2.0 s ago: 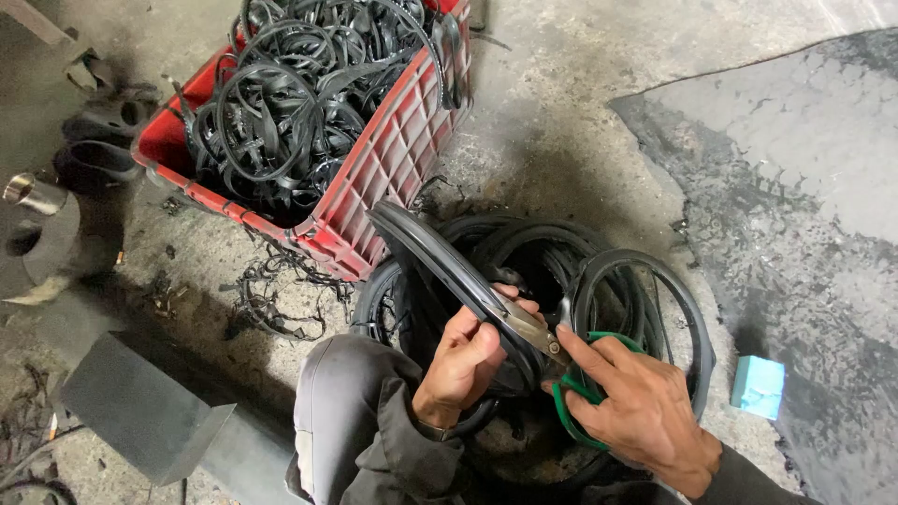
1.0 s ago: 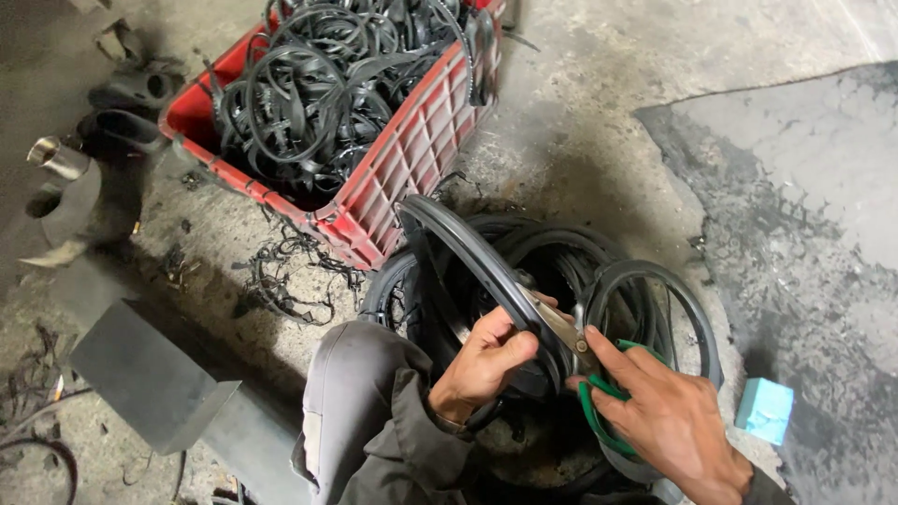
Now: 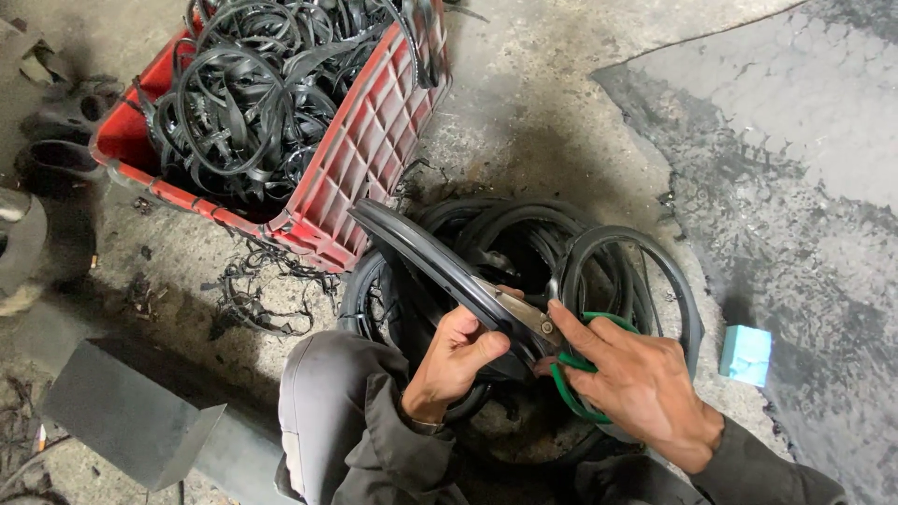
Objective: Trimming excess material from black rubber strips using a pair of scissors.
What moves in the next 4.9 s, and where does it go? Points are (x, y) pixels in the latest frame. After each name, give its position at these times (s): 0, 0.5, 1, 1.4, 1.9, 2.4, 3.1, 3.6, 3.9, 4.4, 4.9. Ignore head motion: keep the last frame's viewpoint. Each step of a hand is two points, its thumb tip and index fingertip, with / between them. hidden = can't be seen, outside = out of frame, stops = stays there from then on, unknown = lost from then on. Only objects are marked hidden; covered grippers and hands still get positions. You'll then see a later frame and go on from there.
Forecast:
green-handled scissors: (550, 332) (551, 319) (531, 250) (585, 171) (601, 323) (564, 328) (553, 371) (547, 374) (544, 376) (538, 370) (546, 380)
black rubber ring: (446, 275) (431, 287) (447, 297) (501, 285) (475, 299) (437, 292) (436, 307) stops
left hand: (500, 340)/(518, 302) (463, 319)/(474, 270) (455, 432)/(454, 406) (435, 311)/(491, 319) (413, 258)/(438, 232) (394, 281)/(412, 259) (391, 297)/(408, 273) (398, 305)/(415, 284) (402, 307)/(417, 287) (422, 318)/(437, 300) (416, 313)/(432, 299)
right hand: (557, 372)/(557, 300) (534, 371)/(550, 276) (564, 283)/(530, 197) (593, 188)/(630, 85) (600, 363)/(603, 293) (591, 382)/(578, 315) (568, 408)/(565, 380) (557, 412)/(558, 359) (555, 420)/(556, 356) (549, 411)/(547, 359) (564, 423)/(562, 365)

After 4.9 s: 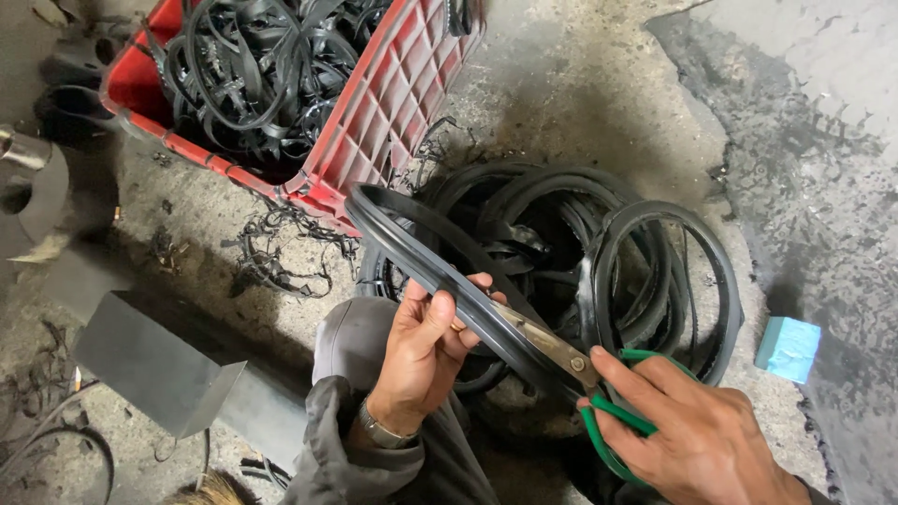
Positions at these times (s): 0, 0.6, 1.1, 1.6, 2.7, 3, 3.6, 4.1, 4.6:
green-handled scissors: (579, 368) (577, 365) (577, 367) (577, 366) (568, 336) (568, 336) (587, 342) (580, 314) (580, 325)
black rubber ring: (460, 289) (464, 288) (469, 291) (471, 295) (522, 323) (531, 326) (488, 302) (470, 250) (467, 253)
left hand: (441, 292)/(459, 276) (460, 302)/(474, 281) (487, 328)/(501, 308) (509, 345)/(519, 326) (605, 478)/(620, 449) outside/(616, 496) (392, 208)/(443, 191) (405, 218)/(436, 205) (402, 222)/(431, 205)
right hand: (596, 415)/(599, 354) (595, 422)/(583, 378) (599, 428)/(593, 403) (603, 430)/(588, 396) (571, 370)/(574, 314) (567, 368)/(562, 324) (579, 385)/(583, 320) (578, 351)/(594, 293) (581, 363)/(595, 353)

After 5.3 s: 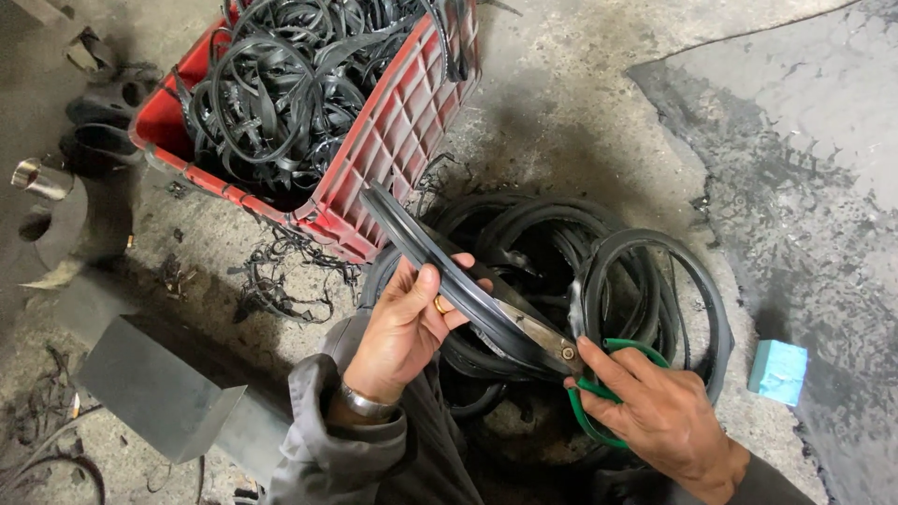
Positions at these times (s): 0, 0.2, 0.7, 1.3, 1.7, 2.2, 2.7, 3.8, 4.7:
green-handled scissors: (570, 356) (567, 353) (573, 354) (568, 354) (562, 354) (560, 354) (563, 353) (553, 359) (578, 333)
black rubber ring: (460, 286) (467, 284) (464, 285) (467, 288) (471, 292) (474, 300) (483, 306) (477, 307) (461, 295)
left hand: (426, 267)/(444, 256) (453, 284)/(466, 270) (441, 276)/(456, 260) (456, 286)/(467, 270) (480, 309)/(487, 295) (508, 338)/(514, 316) (545, 387)/(547, 351) (539, 402)/(538, 343) (422, 287)/(445, 277)
right hand: (570, 393)/(581, 337) (569, 394)/(580, 337) (577, 399)/(585, 348) (586, 403)/(571, 377) (582, 406)/(570, 389) (578, 406)/(572, 388) (583, 405)/(574, 389) (546, 389)/(543, 342) (579, 378)/(584, 327)

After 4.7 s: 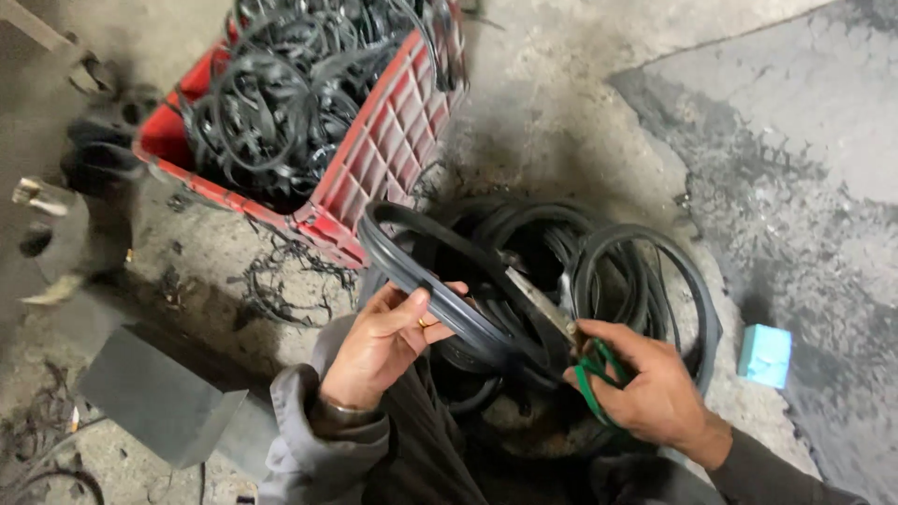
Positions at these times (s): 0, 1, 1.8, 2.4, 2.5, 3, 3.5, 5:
green-handled scissors: (572, 332) (565, 365) (557, 366) (554, 355) (561, 362) (560, 373) (554, 369) (570, 366)
black rubber ring: (456, 297) (458, 294) (455, 295) (462, 302) (460, 305) (467, 312) (476, 320) (478, 329)
left hand: (418, 291)/(440, 280) (400, 282)/(428, 274) (420, 295)/(438, 285) (443, 312)/(461, 307) (440, 311)/(459, 303) (462, 326)/(477, 317) (511, 370)/(519, 349) (374, 258)/(419, 249)
right hand: (575, 377)/(578, 326) (570, 395)/(574, 355) (561, 403)/(565, 354) (559, 402)/(559, 340) (570, 403)/(575, 343) (573, 423)/(561, 404) (578, 424)/(559, 402) (571, 408)/(567, 348)

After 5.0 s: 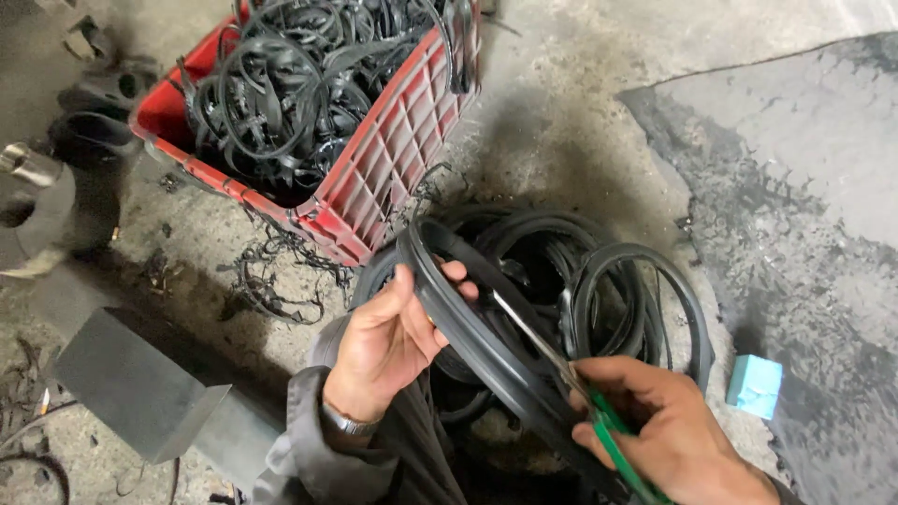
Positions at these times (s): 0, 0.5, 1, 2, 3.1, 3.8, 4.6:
green-handled scissors: (577, 386) (574, 355) (570, 368) (554, 372) (562, 374) (557, 371) (553, 371)
black rubber ring: (491, 344) (461, 294) (453, 293) (451, 293) (457, 300) (467, 302) (487, 332)
left hand: (390, 265)/(436, 259) (415, 273)/(442, 262) (397, 268)/(426, 254) (428, 287)/(448, 278) (442, 300)/(463, 291) (488, 333)/(501, 325) (548, 433)/(559, 407)
right hand: (577, 428)/(574, 367) (577, 399)/(586, 343) (574, 403)/(583, 354) (556, 412)/(556, 386) (565, 419)/(569, 363) (568, 426)/(559, 384) (559, 406)/(565, 358)

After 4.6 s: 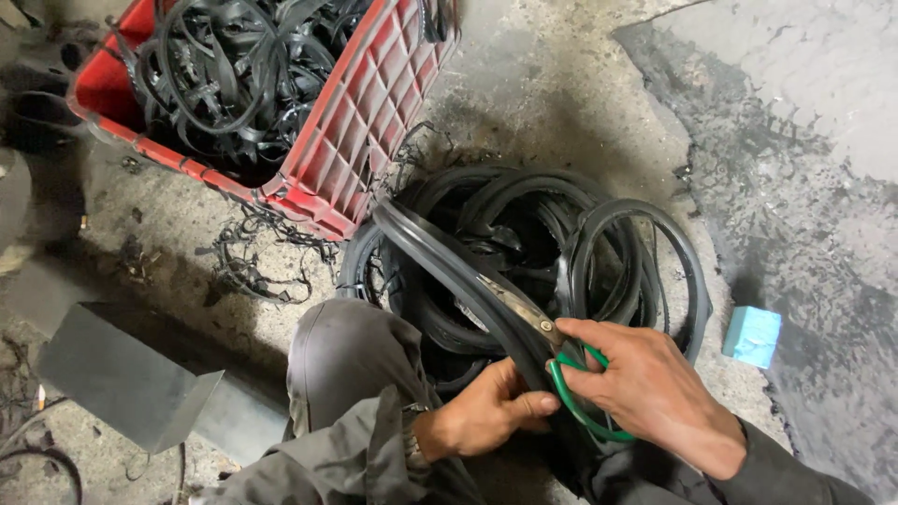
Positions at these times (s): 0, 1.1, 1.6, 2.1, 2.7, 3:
green-handled scissors: (550, 332) (568, 339) (568, 317) (559, 317) (549, 317) (545, 316)
black rubber ring: (480, 295) (494, 314) (441, 253) (439, 253) (436, 250) (434, 247)
left hand: (547, 394)/(557, 367) (402, 232)/(448, 221) (381, 220)/(415, 214) (383, 223)/(407, 216) (389, 228)/(410, 221) (399, 233)/(418, 222)
right hand: (557, 368)/(563, 317) (567, 382)/(554, 322) (568, 358)/(580, 299) (553, 356)/(561, 322) (546, 356)/(548, 312) (543, 356)/(543, 315)

